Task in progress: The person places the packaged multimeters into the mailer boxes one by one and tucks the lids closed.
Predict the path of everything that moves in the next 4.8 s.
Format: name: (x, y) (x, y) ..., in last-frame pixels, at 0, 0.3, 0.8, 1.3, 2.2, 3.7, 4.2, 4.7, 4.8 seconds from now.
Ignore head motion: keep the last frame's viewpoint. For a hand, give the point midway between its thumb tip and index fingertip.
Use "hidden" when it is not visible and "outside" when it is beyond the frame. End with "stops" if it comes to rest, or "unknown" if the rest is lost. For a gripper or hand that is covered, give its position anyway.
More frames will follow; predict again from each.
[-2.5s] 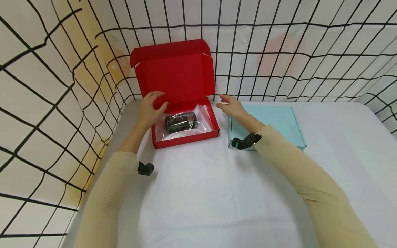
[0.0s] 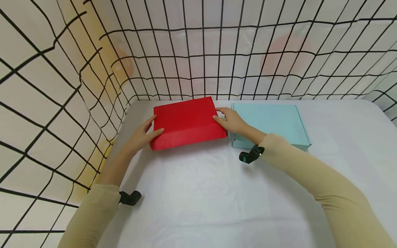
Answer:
left hand: (163, 122) (163, 127) (162, 135) (161, 143) (158, 144) (159, 145) (160, 130) stops
right hand: (217, 114) (217, 117) (219, 125) (223, 130) (223, 138) (219, 132) (215, 133) stops

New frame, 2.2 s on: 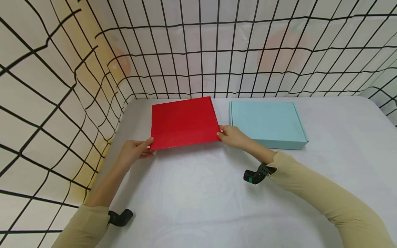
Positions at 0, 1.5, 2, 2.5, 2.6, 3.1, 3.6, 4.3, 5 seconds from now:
left hand: (156, 142) (157, 144) (158, 129) stops
right hand: (221, 136) (217, 129) (212, 131) (213, 130) (213, 130) (213, 130) (213, 130) (214, 130) (209, 127)

